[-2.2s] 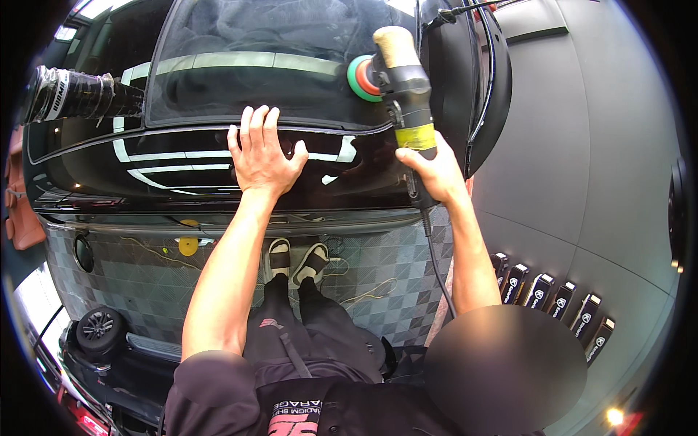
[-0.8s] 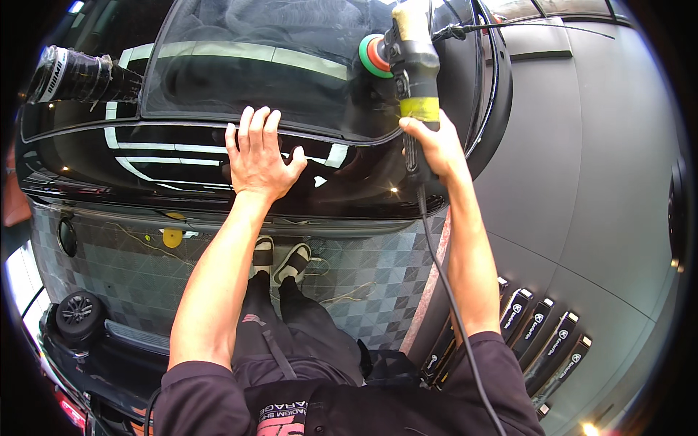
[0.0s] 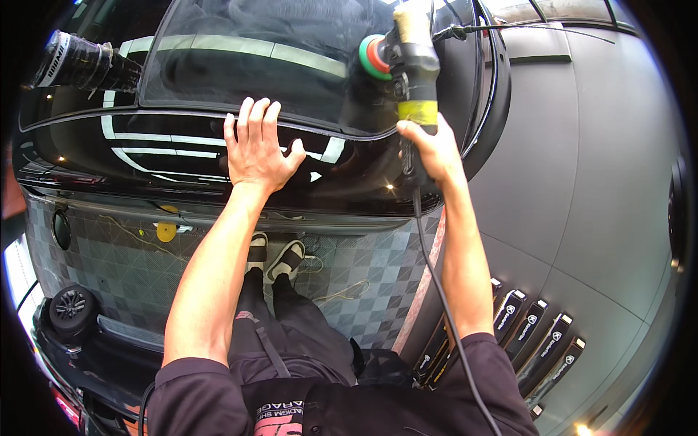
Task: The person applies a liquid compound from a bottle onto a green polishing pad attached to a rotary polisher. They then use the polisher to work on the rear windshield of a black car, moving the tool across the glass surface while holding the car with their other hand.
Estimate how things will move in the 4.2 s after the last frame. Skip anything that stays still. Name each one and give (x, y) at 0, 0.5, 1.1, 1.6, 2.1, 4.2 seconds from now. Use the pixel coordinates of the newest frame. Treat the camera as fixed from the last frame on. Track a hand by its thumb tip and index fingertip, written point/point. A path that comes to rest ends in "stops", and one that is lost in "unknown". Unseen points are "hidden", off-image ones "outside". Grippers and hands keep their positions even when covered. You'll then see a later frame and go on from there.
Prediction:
black rotary polisher with yellow tape and green pad: (417, 84) (399, 71) (405, 9) outside (405, 53) (422, 47)
right hand: (400, 127)/(410, 120) (385, 117)/(398, 106) (397, 33)/(405, 38) (395, 20)/(403, 26) (406, 92)/(413, 84) (413, 88)/(418, 80)

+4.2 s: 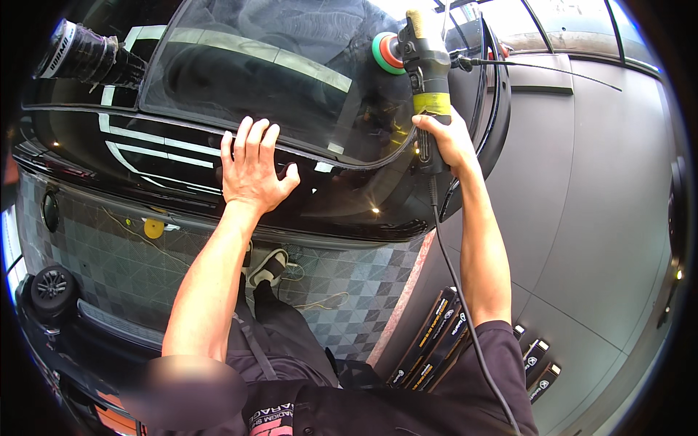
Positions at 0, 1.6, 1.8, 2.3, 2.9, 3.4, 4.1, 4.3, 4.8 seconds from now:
black rotary polisher with yellow tape and green pad: (429, 80) (372, 80) (387, 84) (291, 65) (380, 94) (324, 50) (352, 54) (367, 63) (344, 56)
right hand: (413, 121)/(419, 112) (349, 129)/(364, 118) (361, 133)/(375, 127) (270, 125)/(308, 106) (353, 144)/(378, 133) (298, 106)/(333, 92) (326, 105)/(355, 94) (341, 110)/(364, 105) (317, 107)/(347, 97)

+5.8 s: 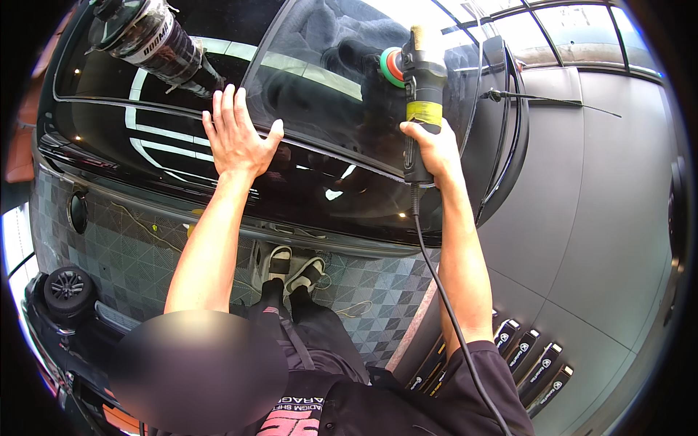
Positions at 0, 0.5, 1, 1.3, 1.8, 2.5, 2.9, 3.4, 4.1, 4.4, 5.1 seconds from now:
black rotary polisher with yellow tape and green pad: (423, 89) (379, 83) (357, 57) (368, 40) (363, 12) outside (351, 5) (347, 10) (342, 17) (342, 22) (338, 35)
right hand: (402, 127)/(412, 123) (362, 132)/(384, 118) (341, 104)/(366, 91) (354, 80)/(371, 75) (350, 43)/(365, 45) (344, 29)/(365, 31) (341, 35)/(364, 36) (337, 44)/(359, 44) (332, 56)/(358, 51) (332, 63)/(359, 55) (329, 82)/(355, 70)

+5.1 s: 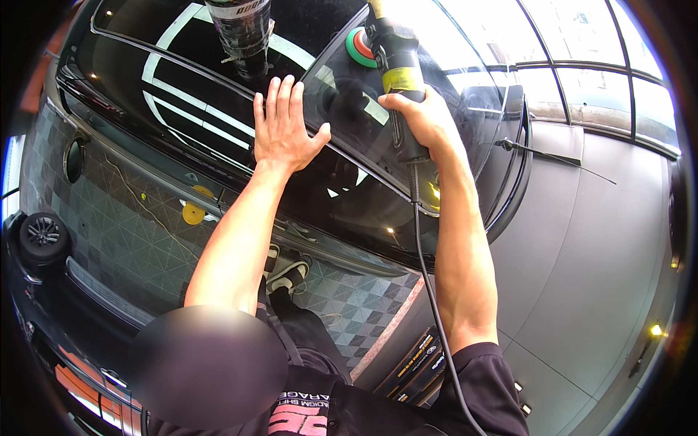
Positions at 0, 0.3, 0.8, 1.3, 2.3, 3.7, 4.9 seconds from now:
black rotary polisher with yellow tape and green pad: (399, 61) (397, 68) (387, 80) (382, 96) (393, 93) (386, 80) (376, 89)
right hand: (383, 102)/(402, 96) (380, 112)/(401, 104) (372, 127)/(392, 115) (367, 148)/(390, 134) (373, 139)/(398, 127) (367, 128)/(396, 113) (356, 139)/(386, 124)

